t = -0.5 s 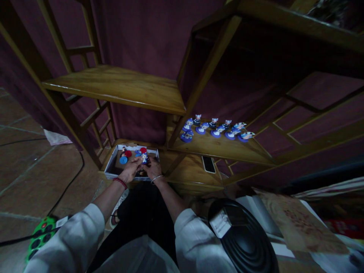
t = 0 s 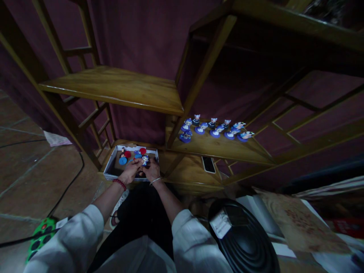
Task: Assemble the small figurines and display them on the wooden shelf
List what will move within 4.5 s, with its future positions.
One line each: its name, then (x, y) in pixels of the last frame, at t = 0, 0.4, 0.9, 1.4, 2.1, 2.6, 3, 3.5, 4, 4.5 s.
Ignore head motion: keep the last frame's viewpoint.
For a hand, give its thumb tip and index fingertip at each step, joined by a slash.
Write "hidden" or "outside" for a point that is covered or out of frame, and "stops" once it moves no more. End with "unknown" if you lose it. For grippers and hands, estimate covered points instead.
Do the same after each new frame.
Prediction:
right hand: (142, 167)/(145, 160) (141, 167)/(145, 160) (143, 165)/(145, 160) (146, 161)/(147, 158) (149, 162)/(151, 156) (150, 163)/(151, 155) (149, 164)/(150, 157) stops

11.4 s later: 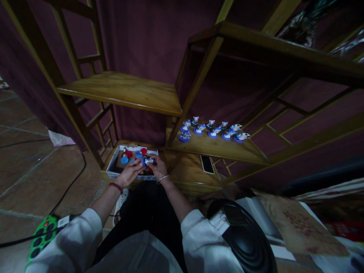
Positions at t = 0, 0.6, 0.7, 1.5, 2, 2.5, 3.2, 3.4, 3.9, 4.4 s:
right hand: (148, 163)/(149, 159) (148, 162)/(150, 159) (148, 163)/(150, 159) (148, 163)/(145, 159) (146, 162)/(142, 159) (146, 163)/(142, 159) (146, 162)/(144, 161) (146, 162)/(145, 159) (146, 162)/(146, 163) (146, 162)/(146, 160)

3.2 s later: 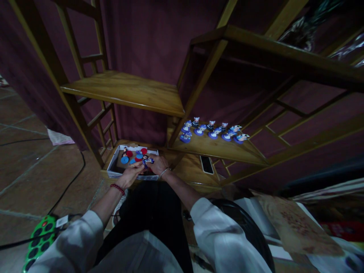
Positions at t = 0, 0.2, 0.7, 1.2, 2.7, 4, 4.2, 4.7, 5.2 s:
right hand: (147, 162)/(145, 160) (147, 162)/(145, 158) (147, 161)/(147, 163) (147, 162)/(147, 159) (145, 161)/(142, 154) (145, 166)/(146, 158) stops

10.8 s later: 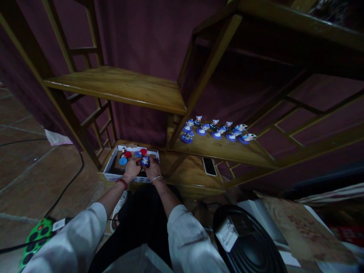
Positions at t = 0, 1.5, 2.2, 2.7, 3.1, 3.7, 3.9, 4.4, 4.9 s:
left hand: (139, 163)/(142, 158) (139, 165)/(143, 160) (144, 167)/(145, 159) (145, 169)/(146, 159) (142, 169)/(146, 160) (142, 169)/(146, 159) (143, 169)/(147, 160) stops

